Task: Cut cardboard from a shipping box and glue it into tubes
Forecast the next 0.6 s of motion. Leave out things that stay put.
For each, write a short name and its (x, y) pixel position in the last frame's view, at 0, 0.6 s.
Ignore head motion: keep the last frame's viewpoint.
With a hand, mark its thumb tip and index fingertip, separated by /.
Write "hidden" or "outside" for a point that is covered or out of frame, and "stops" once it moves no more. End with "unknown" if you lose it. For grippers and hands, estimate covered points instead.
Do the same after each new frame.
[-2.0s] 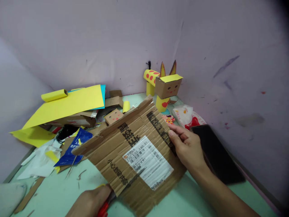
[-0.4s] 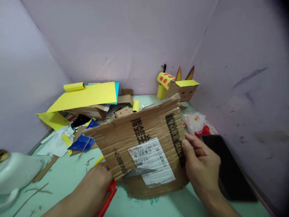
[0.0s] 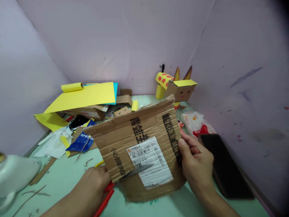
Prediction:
left hand: (111, 178)/(113, 189) (117, 176)/(128, 168)

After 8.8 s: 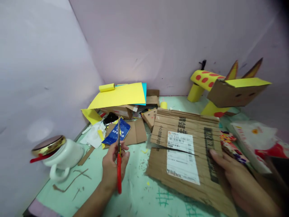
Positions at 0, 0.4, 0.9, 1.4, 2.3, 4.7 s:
scissors with red and yellow handles: (119, 148) (122, 149) (127, 148) stops
left hand: (128, 150)/(123, 144) (129, 152)/(123, 144) (129, 154)/(125, 141) (129, 154)/(125, 142) (126, 150)/(125, 146) (42, 207)/(44, 209)
right hand: (207, 147)/(202, 146) (203, 154)/(204, 147) (202, 159)/(203, 147) stops

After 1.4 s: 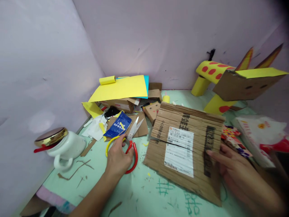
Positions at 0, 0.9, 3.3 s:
left hand: (130, 146)/(126, 135) (128, 143)/(126, 139) (48, 193)/(50, 195)

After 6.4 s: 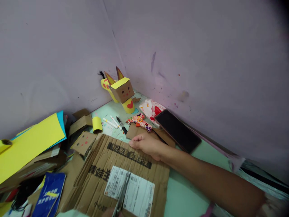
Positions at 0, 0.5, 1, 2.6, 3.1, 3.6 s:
scissors with red and yellow handles: hidden hidden (107, 184) hidden hidden (106, 177)
brown cardboard sheet with shipping label: (124, 181) (126, 183) (102, 174) (105, 167) stops
right hand: (128, 144)/(133, 149) (127, 149)/(129, 152) (129, 132)/(122, 136) (123, 156)/(117, 145) (124, 156)/(120, 145) (123, 155)/(121, 143)

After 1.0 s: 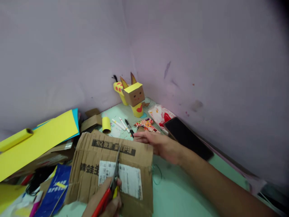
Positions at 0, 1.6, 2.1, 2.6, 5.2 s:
scissors with red and yellow handles: (114, 183) hidden hidden (120, 174) (79, 195)
brown cardboard sheet with shipping label: (113, 172) (114, 166) (114, 165) (113, 166) (135, 197)
right hand: (141, 135)/(132, 138) (133, 157)/(126, 146) (133, 157)/(128, 147) (132, 156)/(130, 144) (146, 177)/(139, 169)

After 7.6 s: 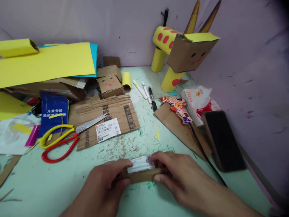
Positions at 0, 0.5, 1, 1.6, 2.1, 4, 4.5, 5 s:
brown cardboard sheet with shipping label: (142, 169) (138, 166) (136, 163) (136, 164) (140, 136) (119, 145) (112, 164) (117, 142)
left hand: (126, 176)/(135, 171) (126, 166)/(129, 171) (128, 170)/(129, 165) (130, 174)/(129, 163) (96, 161)/(60, 135) (129, 153)/(124, 141) (129, 183)/(133, 141) (105, 142)/(101, 128)
right hand: (157, 174)/(150, 166) (157, 172)/(143, 163) (147, 162)/(140, 155) (148, 168)/(138, 152) (146, 157)/(146, 149) (121, 195)/(120, 166) (153, 145)/(144, 145) (149, 145)/(143, 135)

